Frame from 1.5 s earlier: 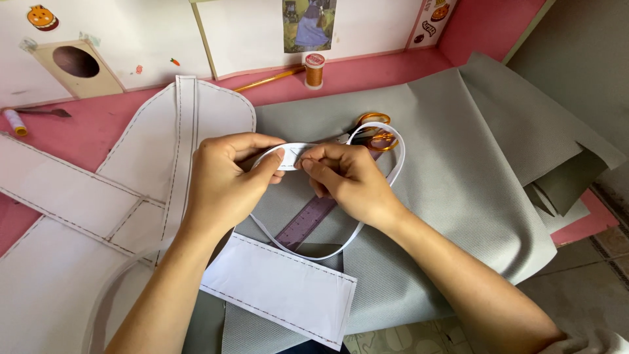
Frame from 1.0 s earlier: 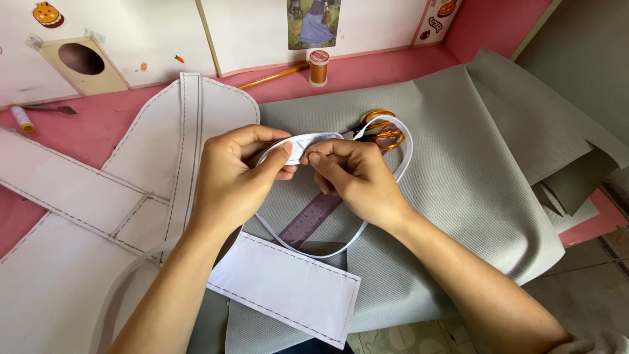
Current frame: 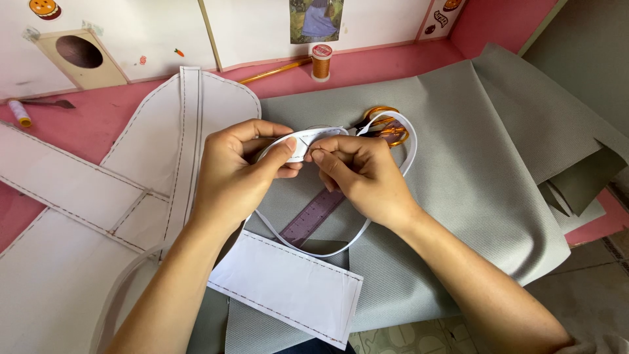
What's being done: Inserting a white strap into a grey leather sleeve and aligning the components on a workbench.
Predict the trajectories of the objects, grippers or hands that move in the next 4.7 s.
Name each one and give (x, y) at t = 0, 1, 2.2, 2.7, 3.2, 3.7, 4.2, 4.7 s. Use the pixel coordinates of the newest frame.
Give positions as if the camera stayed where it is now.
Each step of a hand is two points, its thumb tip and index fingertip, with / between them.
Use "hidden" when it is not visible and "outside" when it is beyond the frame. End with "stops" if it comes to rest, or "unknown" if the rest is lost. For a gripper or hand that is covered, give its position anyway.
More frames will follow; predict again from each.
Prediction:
grey leather strip with white stitched backing: (302, 146) (303, 147) (276, 121) (317, 150) (321, 163) (328, 168) (330, 170) (330, 173)
long thin white strap: (364, 229) (363, 229) (377, 217) stops
sewing needle with thread: (308, 148) (308, 148) hidden (346, 139) (335, 161) (342, 169) (342, 171) (342, 174)
left hand: (294, 143)/(296, 137) (293, 146)/(297, 137) (271, 128)/(271, 143) (303, 154)/(311, 170) (310, 156)/(320, 179) (320, 176)/(317, 180) (321, 177)/(322, 177) (324, 176)/(327, 179)
right hand: (317, 154)/(306, 162) (317, 153)/(306, 163) (349, 128)/(354, 102) (362, 130)/(350, 131) (351, 142)/(337, 160) (357, 148)/(344, 167) (355, 148)/(343, 168) (352, 151)/(343, 172)

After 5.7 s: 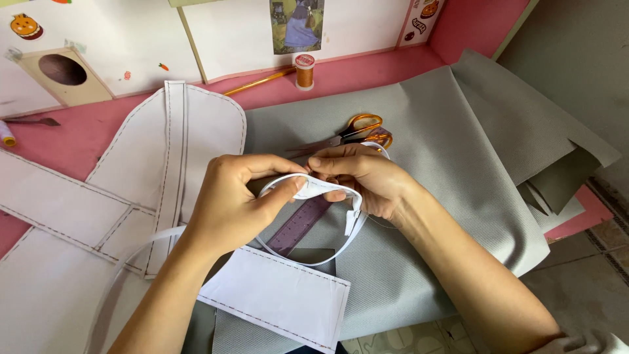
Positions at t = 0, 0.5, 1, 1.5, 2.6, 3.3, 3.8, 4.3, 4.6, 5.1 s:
grey leather strip with white stitched backing: (309, 187) (317, 187) (286, 163) (290, 166) (286, 169) (220, 134) (153, 119) (293, 146) (282, 149) (273, 144)
long thin white strap: (352, 237) (351, 239) (361, 218) (359, 229) (350, 234) (349, 214) (302, 154) (339, 225) (338, 232) (350, 217)
sewing needle with thread: (309, 169) (316, 169) hidden hidden (294, 166) (288, 150) (292, 164) (297, 179) (293, 172) (295, 168)
left hand: (300, 179)/(308, 179) (309, 179)/(312, 169) (277, 154)/(275, 150) (293, 160)/(289, 148) (299, 169)/(304, 168) (208, 131)/(210, 129) (142, 104)/(144, 101) (272, 152)/(284, 153) (264, 147)/(271, 153) (259, 147)/(264, 141)
right hand: (312, 166)/(308, 168) (317, 171)/(309, 175) (380, 98)/(386, 86) (300, 165)/(295, 153) (299, 158)/(293, 162) (310, 154)/(300, 159) (293, 207)/(287, 218) (302, 169)/(294, 173) (294, 181)/(295, 187) (324, 169)/(311, 149)

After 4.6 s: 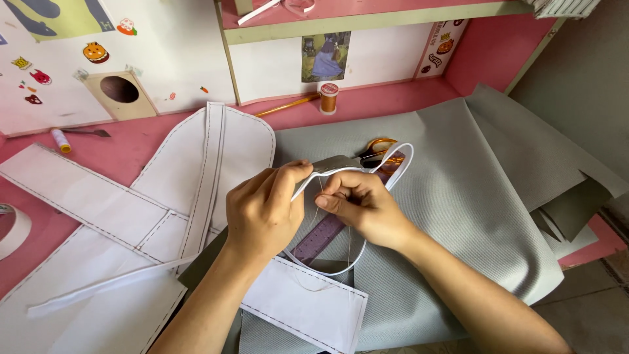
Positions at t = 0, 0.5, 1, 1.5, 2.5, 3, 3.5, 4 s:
grey leather strip with white stitched backing: (316, 167) (305, 163) (319, 180) (320, 176) (322, 177) (321, 161) stops
long thin white strap: (364, 244) (372, 233) (369, 239) (371, 240) (369, 243) (373, 238) (372, 239) (384, 232)
sewing needle with thread: (320, 189) (323, 185) (325, 181) (326, 176) (327, 175) (321, 177) (323, 173) hidden
left hand: (300, 165)/(307, 170) (293, 165)/(297, 159) (314, 180)/(319, 171) (315, 175)/(317, 170) (318, 180)/(322, 170) (303, 162)/(319, 165) (302, 164)/(316, 172) (302, 168)/(320, 173)
right hand: (320, 197)/(321, 202) (349, 187)/(339, 169) (329, 188)/(326, 189) (332, 180)/(331, 187) (332, 179)/(327, 185) (325, 181)/(315, 183) (328, 176)/(323, 181) (356, 150)/(349, 156)

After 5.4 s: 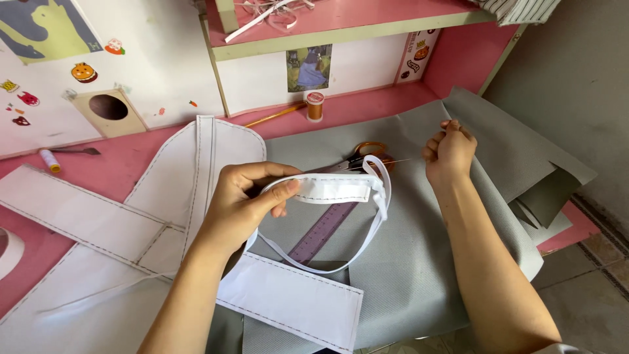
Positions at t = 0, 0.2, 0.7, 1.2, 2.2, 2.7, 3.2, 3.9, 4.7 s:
grey leather strip with white stitched backing: (307, 189) (299, 186) (298, 185) (310, 194) (302, 180) (307, 177) (308, 176) (310, 177) (294, 163)
long thin white strap: (372, 231) (372, 237) (370, 238) (373, 227) (368, 241) (361, 248) (360, 249) (362, 249) (367, 238)
left hand: (296, 186)/(301, 176) (286, 182)/(293, 173) (285, 182)/(289, 170) (299, 199)/(308, 208) (296, 182)/(301, 173) (300, 179)/(306, 168) (299, 176)/(302, 168) (299, 181)/(305, 171) (279, 164)/(291, 175)
right hand: (457, 122)/(443, 126) (465, 122)/(448, 127) (442, 119)/(429, 129) (417, 115)/(424, 109) (320, 183)/(314, 169) (322, 188)/(317, 193) (319, 189)/(311, 198) (322, 186)/(312, 196) (336, 169)/(330, 146)

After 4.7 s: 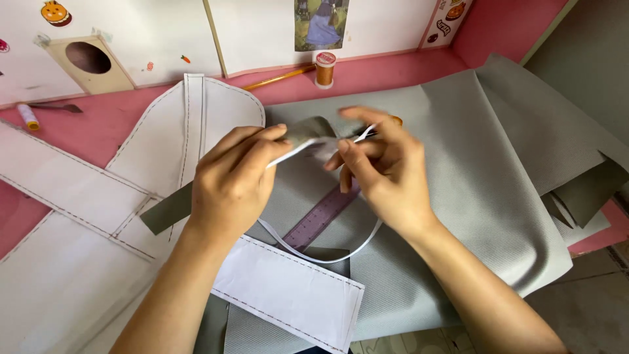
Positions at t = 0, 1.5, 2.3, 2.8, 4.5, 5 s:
grey leather strip with white stitched backing: (293, 136) (322, 175) (324, 177) (325, 179) (281, 155) (279, 144)
long thin white strap: (374, 231) (379, 224) (379, 224) (378, 225) (389, 211) (386, 221)
left hand: (274, 136)/(288, 150) (310, 176)/(316, 190) (307, 178)/(313, 193) (311, 177)/(312, 195) (275, 154)/(276, 146) (268, 140)/(271, 131)
right hand: (344, 145)/(339, 116) (342, 152)/(334, 174) (340, 153)/(329, 172) (338, 158)/(326, 173) unknown

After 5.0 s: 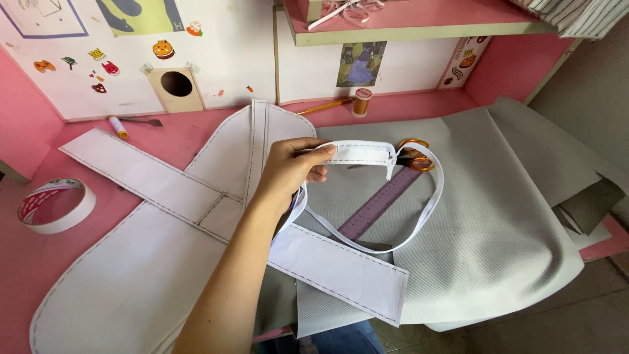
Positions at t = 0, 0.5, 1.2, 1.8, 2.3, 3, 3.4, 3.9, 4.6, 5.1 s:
grey leather strip with white stitched backing: (340, 152) (335, 145) (336, 155) (333, 174) (334, 165) (322, 172) (333, 152) (347, 144) (351, 144) (351, 147)
long thin white strap: (426, 214) (427, 209) (437, 193) (437, 203) (428, 223) (425, 221) (423, 223) (422, 230) stops
left hand: (334, 148)/(332, 143) (330, 144)/(330, 140) (336, 153)/(335, 150) (326, 169)/(324, 170) (326, 161)/(333, 150) (283, 119)/(294, 128) (274, 113)/(283, 116) (290, 146)/(293, 154) (257, 140)/(252, 163) (263, 142)/(252, 161)

